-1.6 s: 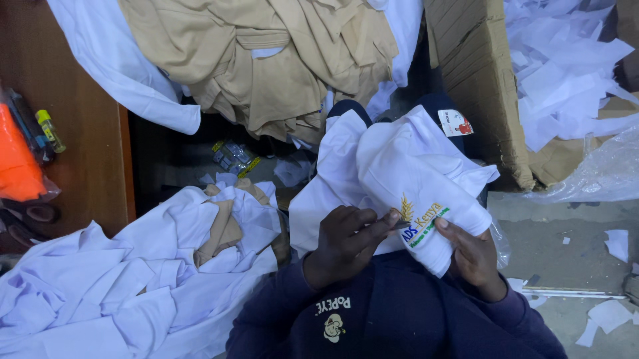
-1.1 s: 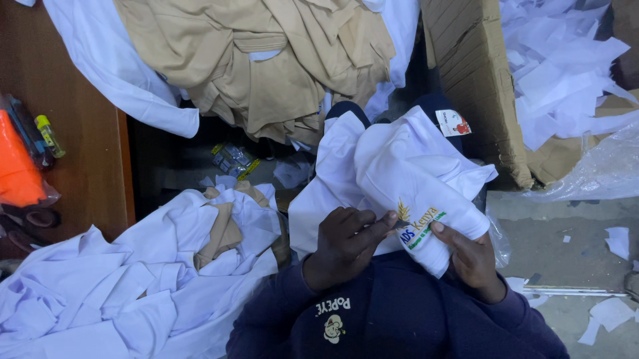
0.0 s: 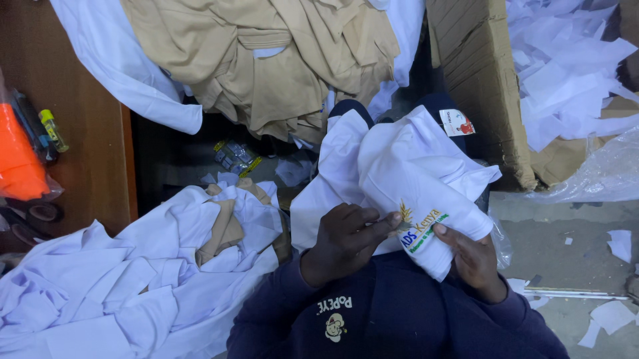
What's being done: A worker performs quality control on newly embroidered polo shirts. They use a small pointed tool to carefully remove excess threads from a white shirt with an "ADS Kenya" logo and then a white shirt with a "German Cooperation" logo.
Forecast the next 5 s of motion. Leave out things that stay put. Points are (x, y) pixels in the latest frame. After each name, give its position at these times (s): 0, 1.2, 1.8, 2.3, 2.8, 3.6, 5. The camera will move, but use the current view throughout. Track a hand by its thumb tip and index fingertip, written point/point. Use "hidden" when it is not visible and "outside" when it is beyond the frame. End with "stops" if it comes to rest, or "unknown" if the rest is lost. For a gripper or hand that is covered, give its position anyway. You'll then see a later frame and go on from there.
white embroidered polo shirt: (401, 184) (401, 185) (400, 185) (400, 185) (400, 184) (394, 175) (387, 177)
left hand: (390, 230)/(400, 219) (391, 232)/(401, 212) (393, 233)/(400, 211) (385, 228)/(397, 214) (389, 229)/(399, 212) (420, 288)/(448, 292) (413, 238)/(433, 213)
right hand: (437, 225)/(429, 208) (435, 225)/(429, 205) (436, 226)/(431, 202) (434, 230)/(428, 210) (434, 233)/(430, 212) (435, 223)/(437, 222) (447, 176)/(402, 170)

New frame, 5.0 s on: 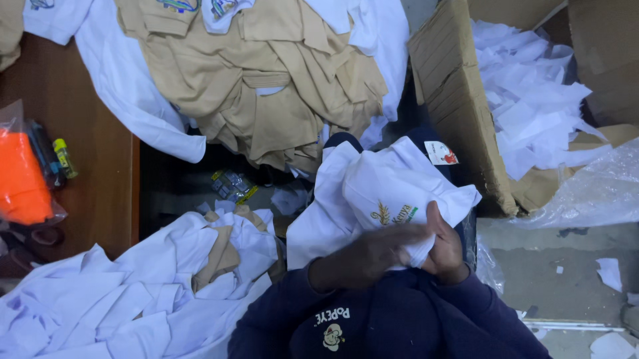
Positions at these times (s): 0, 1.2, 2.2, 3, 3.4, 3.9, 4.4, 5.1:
white embroidered polo shirt: (381, 201) (377, 211) (373, 182) (333, 229) (326, 207) (437, 280) stops
white embroidered polo shirt: (334, 12) (334, 12) (334, 12) (334, 12) outside outside (287, 122) (341, 199)
left hand: (406, 257)/(424, 235) (357, 223)/(346, 206) (339, 207)/(348, 199) (329, 196)/(336, 183) (241, 43)/(235, 18) (272, 106)/(281, 103) (271, 256)/(286, 252) (294, 201)/(305, 188)
right hand: (435, 202)/(395, 198) (359, 290)/(355, 268) (416, 213)/(402, 205) (400, 217)/(423, 215) (374, 212)/(381, 206) (400, 170)/(392, 181) (351, 87)/(339, 97) (365, 276)/(361, 273)

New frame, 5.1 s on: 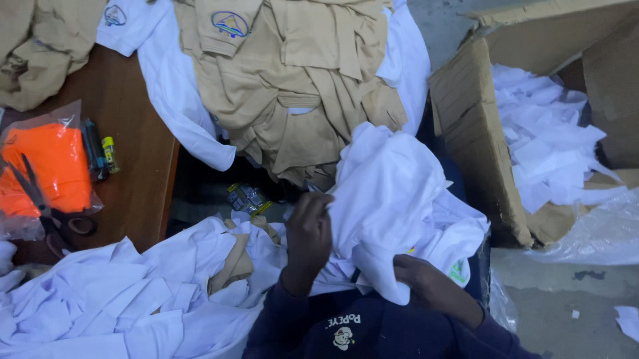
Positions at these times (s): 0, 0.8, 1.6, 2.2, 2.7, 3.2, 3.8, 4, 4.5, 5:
white embroidered polo shirt: (384, 199) (409, 221) (398, 213) (412, 200) (410, 199) (409, 197) (408, 199) (409, 198) (400, 204) (408, 201)
small pointed thread snips: hidden hidden (406, 251) (421, 260) (421, 259) (419, 253) (419, 254) (417, 257) (404, 245) (413, 245)
left hand: (322, 211)/(333, 199) (377, 311)/(384, 310) (404, 258)/(408, 226) (416, 268)/(422, 244) (415, 267)/(420, 243) (414, 260)/(416, 238) (415, 261)/(422, 245) (413, 264)/(415, 242) (401, 256)/(401, 230) (410, 254)/(414, 235)
right hand: (384, 289)/(380, 286) (494, 179)/(471, 165) (434, 246)/(424, 225) (443, 241)/(442, 218) (444, 240)/(440, 218) (441, 243)/(435, 222) (443, 245)/(434, 226) stops

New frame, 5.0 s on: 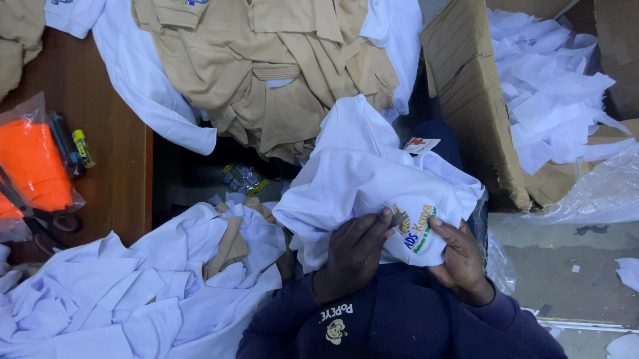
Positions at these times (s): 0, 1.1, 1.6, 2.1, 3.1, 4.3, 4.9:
right hand: (428, 215)/(420, 200) (436, 226)/(416, 197) (439, 230)/(411, 199) (437, 232)/(415, 196) (441, 233)/(413, 196) (437, 226)/(430, 196) (436, 218)/(427, 193)

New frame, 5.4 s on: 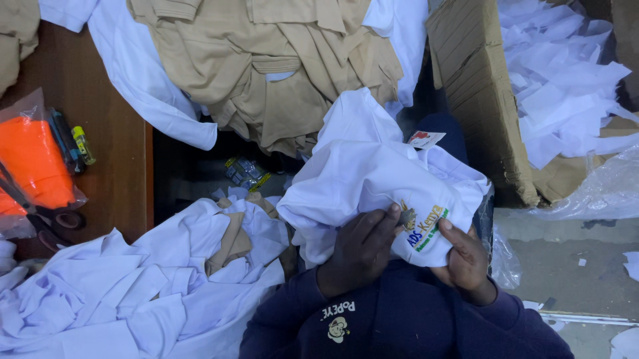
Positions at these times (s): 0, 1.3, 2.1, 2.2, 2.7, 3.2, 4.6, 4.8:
left hand: (399, 227)/(401, 205) (405, 233)/(408, 209) (398, 227)/(399, 205) (400, 226)/(403, 205) (403, 228)/(406, 208) (403, 225)/(408, 208) (408, 236)/(410, 216) (407, 236)/(409, 217)
right hand: (440, 218)/(430, 194) (438, 218)/(433, 199) (434, 215)/(431, 198) (433, 219)/(429, 200) (438, 218)/(436, 199) (440, 223)/(436, 202) (437, 213)/(431, 203) (440, 216)/(433, 209)

